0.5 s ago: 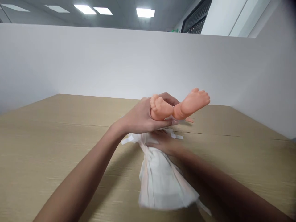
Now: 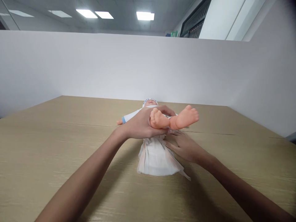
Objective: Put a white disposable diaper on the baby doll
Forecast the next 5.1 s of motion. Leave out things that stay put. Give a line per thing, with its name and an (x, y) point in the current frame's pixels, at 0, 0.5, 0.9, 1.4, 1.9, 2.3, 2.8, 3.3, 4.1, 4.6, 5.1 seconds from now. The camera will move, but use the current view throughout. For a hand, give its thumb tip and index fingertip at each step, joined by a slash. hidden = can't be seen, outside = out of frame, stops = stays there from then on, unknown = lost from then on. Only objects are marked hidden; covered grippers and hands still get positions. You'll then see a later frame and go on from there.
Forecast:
baby doll in white outfit: (155, 122) (156, 128) (154, 126) (155, 138) stops
white disposable diaper: (159, 163) (157, 156) (157, 156) (157, 156) (158, 148) (152, 127) (154, 145) (153, 146) (156, 153) stops
left hand: (171, 132)/(176, 121) (151, 166)/(158, 154) (129, 164)/(150, 158) (146, 174)/(151, 158) (146, 146)/(149, 145) (148, 113)/(147, 114) (143, 127)/(141, 131) (135, 137)/(135, 130) (172, 145)/(169, 133) (170, 147)/(168, 134) (171, 145)/(168, 129)

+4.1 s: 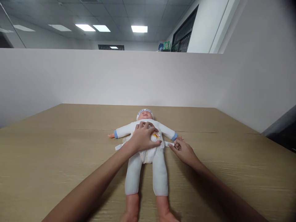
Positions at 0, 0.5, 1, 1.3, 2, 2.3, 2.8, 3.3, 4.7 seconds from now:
left hand: (160, 143)/(158, 133) (159, 145)/(158, 134) (159, 143)/(157, 129) (138, 140)/(138, 129) (125, 136)/(120, 145) (139, 129)/(138, 138) (137, 138)/(134, 137) (145, 167)/(138, 167) (143, 159)/(141, 159)
right hand: (169, 144)/(175, 148) (155, 133)/(159, 138) (159, 150)/(155, 137) (159, 152)/(155, 137) (133, 141)/(140, 137) (137, 137)/(142, 139) (147, 134)/(144, 133) (154, 165)/(156, 166) (153, 161)/(152, 162)

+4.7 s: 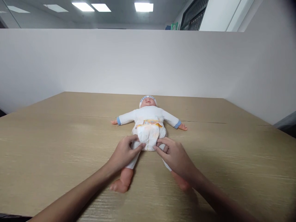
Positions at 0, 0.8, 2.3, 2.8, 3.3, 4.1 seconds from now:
baby doll in white outfit: (149, 123) (149, 123) outside outside outside outside
white disposable diaper: (149, 135) (148, 136) outside outside hidden hidden
left hand: (146, 144)/(143, 144) (142, 140)/(142, 137) outside/(132, 208) outside unknown
right hand: (156, 146)/(155, 147) (157, 144)/(159, 144) (213, 205)/(201, 182) outside outside unknown

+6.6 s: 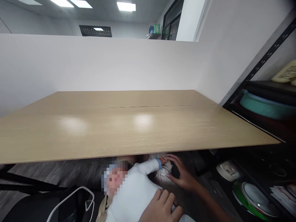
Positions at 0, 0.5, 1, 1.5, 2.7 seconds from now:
baby doll in white outfit: (139, 202) (131, 202) (150, 198) (153, 165) (135, 105)
white disposable diaper: (164, 173) (141, 153) stops
right hand: (168, 174)/(165, 159) (134, 181)/(128, 174) (161, 165)/(157, 155) (173, 145)/(173, 142) (149, 104)/(149, 102)

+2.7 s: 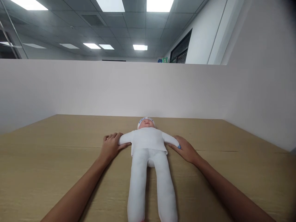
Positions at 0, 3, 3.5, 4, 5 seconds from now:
baby doll in white outfit: (149, 148) (154, 151) (154, 151) (154, 151) (148, 140)

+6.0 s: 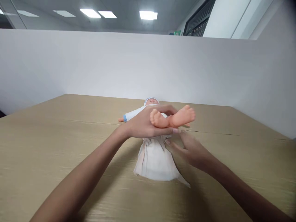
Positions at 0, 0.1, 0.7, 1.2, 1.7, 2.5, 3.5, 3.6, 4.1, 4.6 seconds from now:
baby doll in white outfit: (156, 119) (157, 122) (155, 125) (155, 123) (156, 136) stops
white disposable diaper: (155, 159) (155, 159) (155, 159) (155, 159) (157, 158) (154, 128) (156, 152) (156, 152) (156, 152) (158, 147)
left hand: (181, 133)/(180, 121) (184, 141)/(182, 128) (138, 169)/(150, 154) (135, 161)/(151, 157) (150, 179)/(151, 157) (149, 113)/(150, 116) (178, 142)/(174, 135) (177, 143)/(174, 134) (174, 143)/(173, 125) (151, 137)/(153, 123)

